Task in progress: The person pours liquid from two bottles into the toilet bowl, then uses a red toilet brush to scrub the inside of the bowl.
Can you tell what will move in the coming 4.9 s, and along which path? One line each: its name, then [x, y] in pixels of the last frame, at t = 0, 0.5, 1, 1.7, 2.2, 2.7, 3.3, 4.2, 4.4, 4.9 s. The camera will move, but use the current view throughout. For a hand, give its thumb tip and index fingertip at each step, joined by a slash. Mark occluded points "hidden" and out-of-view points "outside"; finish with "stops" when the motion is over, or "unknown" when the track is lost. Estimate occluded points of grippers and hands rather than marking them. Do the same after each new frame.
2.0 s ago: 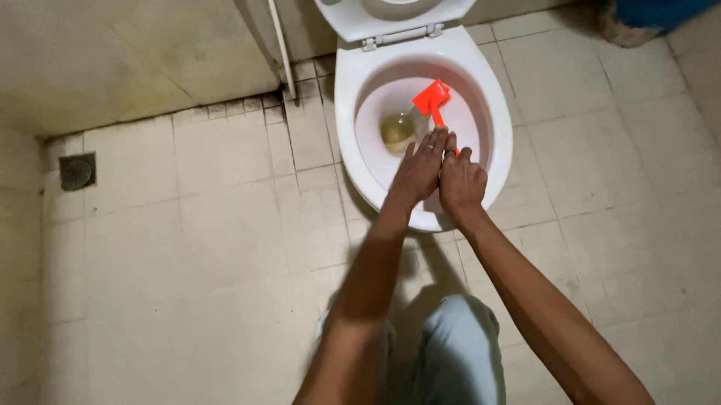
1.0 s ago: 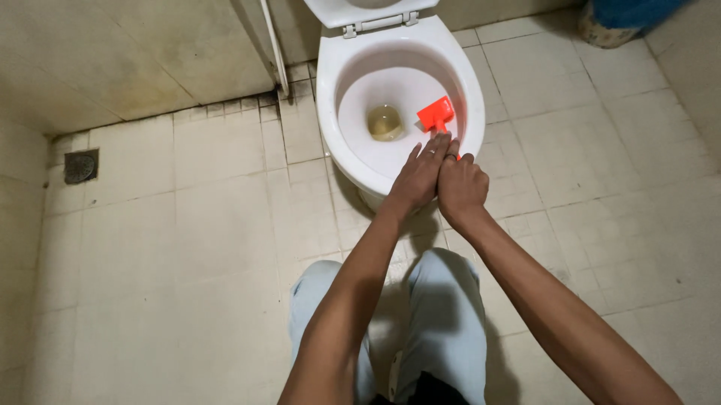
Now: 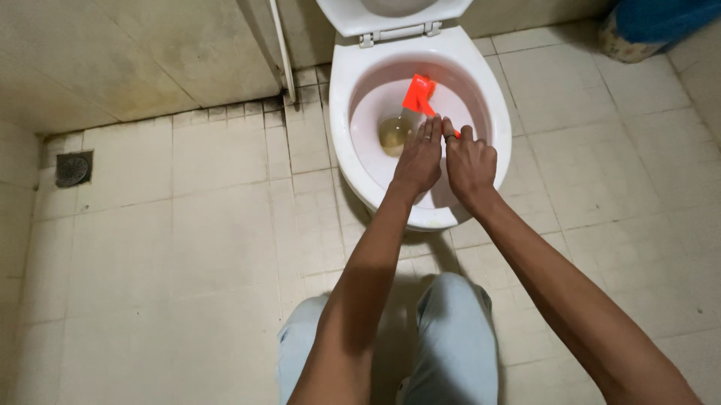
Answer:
red toilet brush: [425, 105] [448, 126] [459, 138] [417, 109] [394, 102] [388, 126] [380, 134] [377, 131] [379, 148] [380, 128]
left hand: [428, 157]/[436, 116] [447, 180]/[459, 137] [464, 189]/[467, 146] [426, 162]/[433, 122] [411, 147]/[409, 110] [417, 155]/[421, 129] [403, 167]/[415, 144] [394, 172]/[410, 146] [395, 187]/[414, 157] [408, 166]/[414, 139]
right hand: [458, 147]/[450, 116] [471, 172]/[473, 143] [478, 188]/[484, 170] [458, 156]/[447, 123] [427, 153]/[423, 126] [423, 153]/[423, 152] [417, 162]/[415, 163] [408, 165]/[409, 164] [419, 181]/[420, 179] [412, 160]/[414, 159]

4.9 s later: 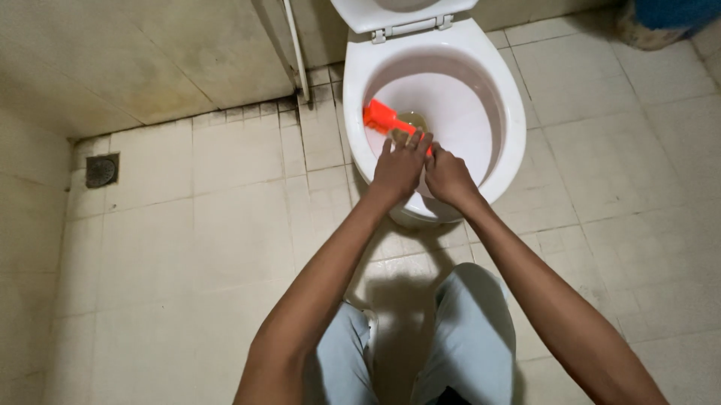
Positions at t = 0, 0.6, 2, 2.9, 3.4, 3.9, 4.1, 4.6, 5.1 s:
red toilet brush: [393, 123] [401, 114] [403, 103] [435, 88] [410, 89] [456, 95] [456, 99] [421, 90] [403, 130]
left hand: [422, 160]/[428, 134] [426, 147]/[435, 124] [433, 145]/[433, 115] [446, 143]/[453, 108] [421, 144]/[424, 106] [456, 149]/[474, 109] [460, 153]/[477, 112] [431, 144]/[444, 105] [426, 169]/[436, 135]
right hand: [427, 154]/[429, 154] [435, 143]/[435, 144] [432, 141]/[434, 146] [447, 142]/[453, 131] [429, 141]/[434, 140] [487, 151]/[484, 131] [492, 151]/[491, 146] [452, 141]/[457, 142] [447, 163]/[450, 168]

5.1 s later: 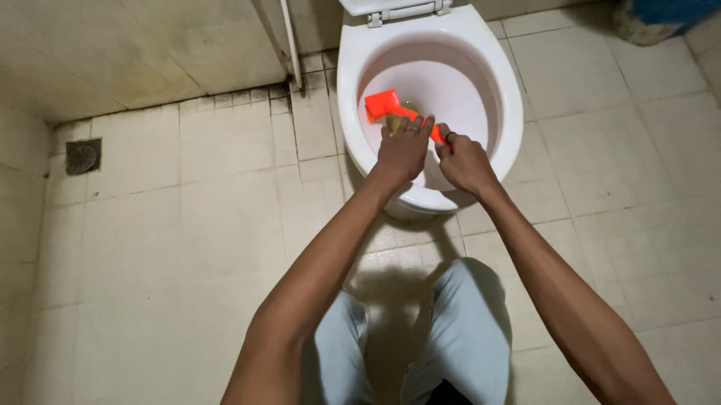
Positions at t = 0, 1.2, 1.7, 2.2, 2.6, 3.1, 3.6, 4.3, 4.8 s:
red toilet brush: [397, 110] [444, 149] [445, 165] [428, 157] [400, 145] [446, 183] [430, 143] [461, 176] [461, 121]
left hand: [419, 150]/[430, 116] [447, 197]/[469, 150] [450, 211]/[473, 166] [448, 211]/[461, 160] [417, 185]/[436, 143] [462, 231]/[494, 187] [442, 191]/[462, 145] [468, 231]/[502, 183] [461, 168]/[478, 127]
right hand: [439, 143]/[442, 149] [479, 198]/[478, 177] [488, 212]/[485, 190] [471, 200]/[471, 185] [448, 180]/[447, 177] [511, 229]/[512, 216] [470, 181]/[474, 180] [514, 227]/[515, 206] [493, 172]/[488, 149]

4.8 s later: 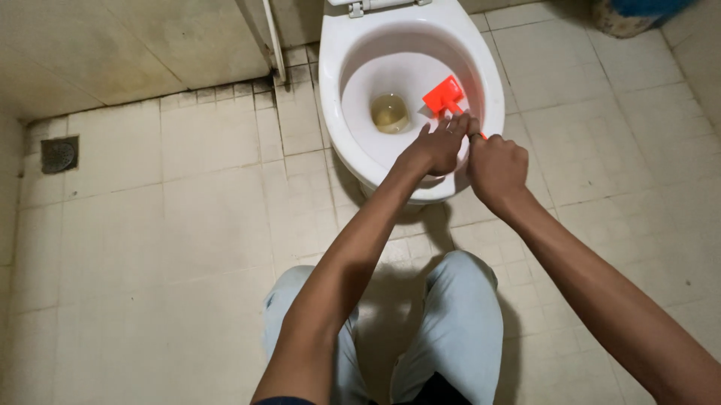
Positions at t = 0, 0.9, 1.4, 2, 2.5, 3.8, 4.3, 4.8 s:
red toilet brush: [451, 105] [466, 117] [444, 80] [470, 132] [442, 78] [438, 82] [469, 123] [454, 95]
left hand: [451, 152]/[467, 112] [473, 164]/[482, 134] [442, 144]/[456, 96] [457, 185]/[480, 142] [440, 141]/[455, 95] [429, 139]/[453, 97] [470, 167]/[489, 130] [449, 153]/[474, 107]
right hand: [482, 155]/[477, 132] [497, 178]/[493, 139] [474, 130]/[467, 99] [493, 185]/[491, 156] [474, 132]/[465, 97] [466, 136]/[462, 101] [505, 172]/[499, 133] [491, 149]/[486, 115]

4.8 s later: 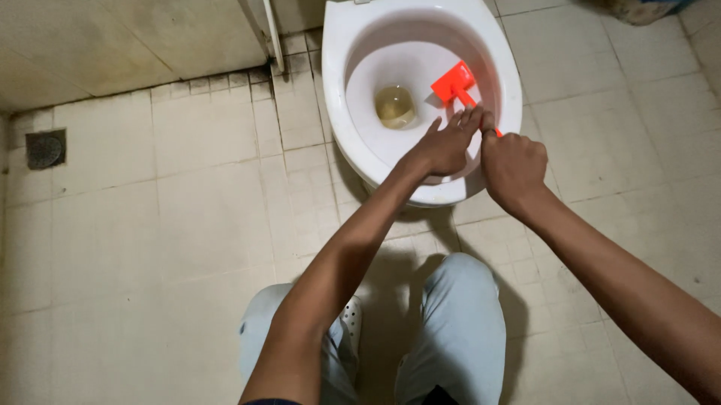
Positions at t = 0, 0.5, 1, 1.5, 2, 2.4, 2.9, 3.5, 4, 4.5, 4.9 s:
red toilet brush: [461, 93] [460, 124] [406, 142] [386, 81] [429, 72] [470, 89] [461, 141] [386, 102] [402, 79] [455, 74] [480, 96]
left hand: [454, 153]/[481, 106] [473, 171]/[489, 130] [444, 174]/[451, 137] [415, 131]/[414, 96] [433, 128]/[445, 77] [470, 144]/[486, 95] [479, 177]/[495, 137] [418, 151]/[415, 110] [417, 133]/[417, 87] [459, 137]/[470, 83] [491, 151]/[496, 108]
right hand: [499, 150]/[494, 115] [503, 169]/[502, 144] [468, 167]/[466, 161] [418, 132]/[419, 127] [465, 113]/[456, 88] [513, 136]/[500, 107] [511, 174]/[512, 161] [429, 149]/[432, 150] [442, 121]/[427, 96] [496, 117]/[482, 98] [525, 147]/[509, 119]

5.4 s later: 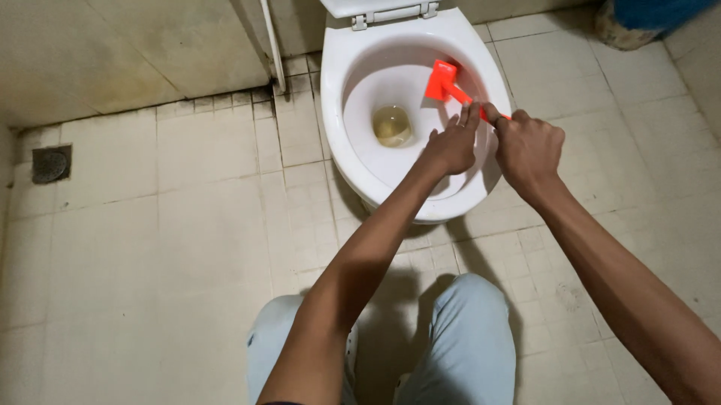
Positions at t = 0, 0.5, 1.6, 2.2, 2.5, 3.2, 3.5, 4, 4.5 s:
red toilet brush: [452, 89] [443, 77] [474, 137] [440, 85] [441, 86] [475, 155] [473, 156] [454, 97] [409, 77]
left hand: [462, 151]/[476, 99] [455, 141]/[465, 87] [479, 183]/[497, 137] [449, 148]/[465, 93] [451, 152]/[465, 95] [476, 202]/[504, 160] [472, 209]/[501, 158] [467, 153]/[480, 101] [439, 139]/[438, 79]
right hand: [509, 130]/[488, 108] [499, 114]/[477, 94] [519, 183]/[507, 153] [497, 126]/[477, 101] [493, 126]/[477, 105] [516, 203]/[511, 171] [513, 208]/[508, 176] [513, 138]/[493, 111] [479, 107]/[450, 87]

